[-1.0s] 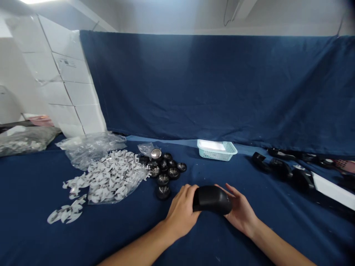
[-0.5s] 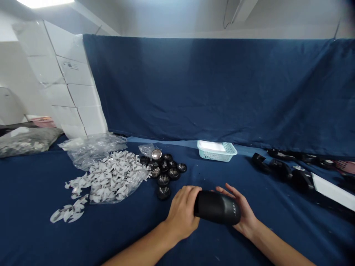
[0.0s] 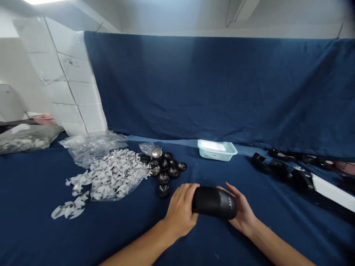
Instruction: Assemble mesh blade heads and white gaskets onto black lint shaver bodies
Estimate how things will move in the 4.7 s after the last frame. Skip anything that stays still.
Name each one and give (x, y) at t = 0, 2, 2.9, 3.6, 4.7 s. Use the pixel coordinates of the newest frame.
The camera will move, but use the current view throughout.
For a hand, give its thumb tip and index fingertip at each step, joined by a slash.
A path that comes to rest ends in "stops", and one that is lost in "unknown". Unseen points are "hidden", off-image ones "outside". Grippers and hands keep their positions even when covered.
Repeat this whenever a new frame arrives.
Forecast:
black lint shaver: (214, 202) (214, 203) (214, 205) (193, 185) (203, 199)
left hand: (193, 208)/(201, 187) (193, 210)/(203, 189) (197, 211)/(204, 190) (196, 192)/(200, 192) (201, 214)/(198, 191)
right hand: (223, 185)/(219, 188) (220, 185)/(217, 187) (218, 200)/(217, 192) (217, 208)/(214, 194) (219, 184)/(208, 192)

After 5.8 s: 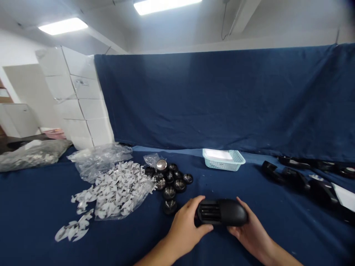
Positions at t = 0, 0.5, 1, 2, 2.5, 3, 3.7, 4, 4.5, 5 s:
black lint shaver: (221, 213) (224, 218) (224, 227) (222, 212) (223, 215) (222, 215) (222, 214) stops
left hand: (210, 230)/(206, 198) (222, 245)/(215, 207) (229, 263)/(215, 210) (213, 228)/(225, 223) (212, 232)/(227, 225) (211, 233)/(228, 227) (210, 234)/(229, 228) (211, 233)/(230, 230) (208, 230)/(227, 226) (210, 230)/(227, 227)
right hand: (234, 199)/(233, 210) (233, 203)/(231, 213) (232, 208)/(225, 228) (227, 218)/(222, 210) (226, 216)/(223, 214) (226, 216)/(221, 215) (227, 213)/(220, 212) (231, 213)/(221, 207) (230, 210)/(219, 207) (228, 212)/(224, 206)

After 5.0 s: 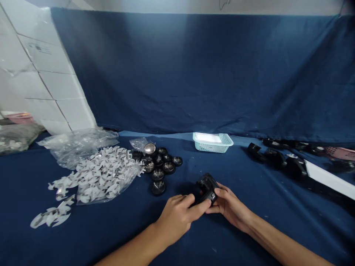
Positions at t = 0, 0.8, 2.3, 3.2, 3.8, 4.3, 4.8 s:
black lint shaver: (206, 189) (206, 186) (220, 203) (224, 205) (223, 204) stops
left hand: (194, 206)/(210, 202) (200, 211)/(210, 196) (200, 207)/(204, 196) (197, 206)/(200, 190) (197, 207)/(199, 198) (200, 213)/(205, 201) (198, 207)/(202, 193)
right hand: (212, 189)/(209, 184) (215, 182)/(204, 189) (216, 180)/(207, 196) (216, 180)/(205, 197) (216, 180)/(207, 201) (215, 182)/(208, 198) (214, 183)/(204, 203)

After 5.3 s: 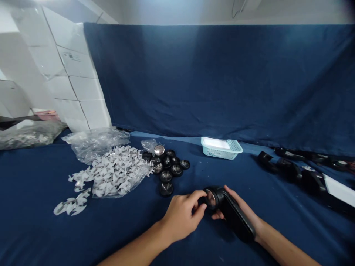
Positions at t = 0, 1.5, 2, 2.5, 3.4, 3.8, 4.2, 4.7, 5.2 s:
black lint shaver: (230, 210) (221, 211) (222, 212) (223, 212) (224, 212) (223, 211) (224, 213) stops
left hand: (204, 206)/(209, 196) (208, 216)/(208, 188) (209, 217)/(208, 188) (211, 217)/(210, 188) (210, 217)/(210, 189) (209, 215)/(210, 187) (211, 218)/(212, 189) stops
right hand: (223, 186)/(213, 205) (222, 205)/(209, 191) (222, 203)/(211, 190) (221, 199)/(208, 192) (222, 201)/(209, 190) (229, 220)/(210, 191) (229, 221)/(212, 191) (228, 220)/(212, 191) (228, 223)/(213, 194)

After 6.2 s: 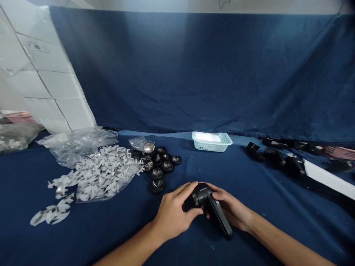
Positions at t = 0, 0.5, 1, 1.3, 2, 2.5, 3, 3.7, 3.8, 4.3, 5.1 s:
left hand: (200, 212)/(200, 184) (199, 211)/(199, 182) (195, 203)/(194, 178) (195, 204)/(194, 179) (196, 207)/(195, 183) (197, 206)/(196, 183) (197, 206)/(195, 183) (199, 207)/(194, 181) (199, 206)/(195, 181) (199, 203)/(195, 181) (200, 203)/(196, 183)
right hand: (211, 196)/(200, 186) (212, 192)/(200, 183) (213, 189)/(201, 180) (213, 191)/(202, 180) (212, 192)/(201, 182) (212, 192)/(201, 183) (212, 192)/(201, 183) (214, 203)/(202, 184) (216, 210)/(202, 183) (220, 212)/(202, 182) (214, 190)/(204, 186)

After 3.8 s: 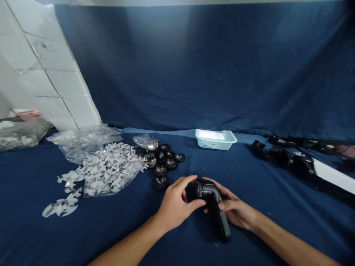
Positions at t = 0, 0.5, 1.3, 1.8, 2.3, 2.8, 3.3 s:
black lint shaver: (215, 203) (215, 203) (218, 199) (220, 200) (222, 200) (221, 198) (217, 193)
left hand: (202, 201)/(198, 177) (202, 198)/(198, 177) (202, 199)/(199, 179) (201, 202)/(207, 189) (197, 197)/(202, 184) (190, 185)/(193, 187) (194, 187)/(196, 191)
right hand: (219, 206)/(205, 179) (223, 208)/(205, 178) (217, 186)/(207, 183) (215, 180)/(203, 185) (216, 180)/(203, 186) (214, 185)/(212, 176) (222, 174)/(222, 173)

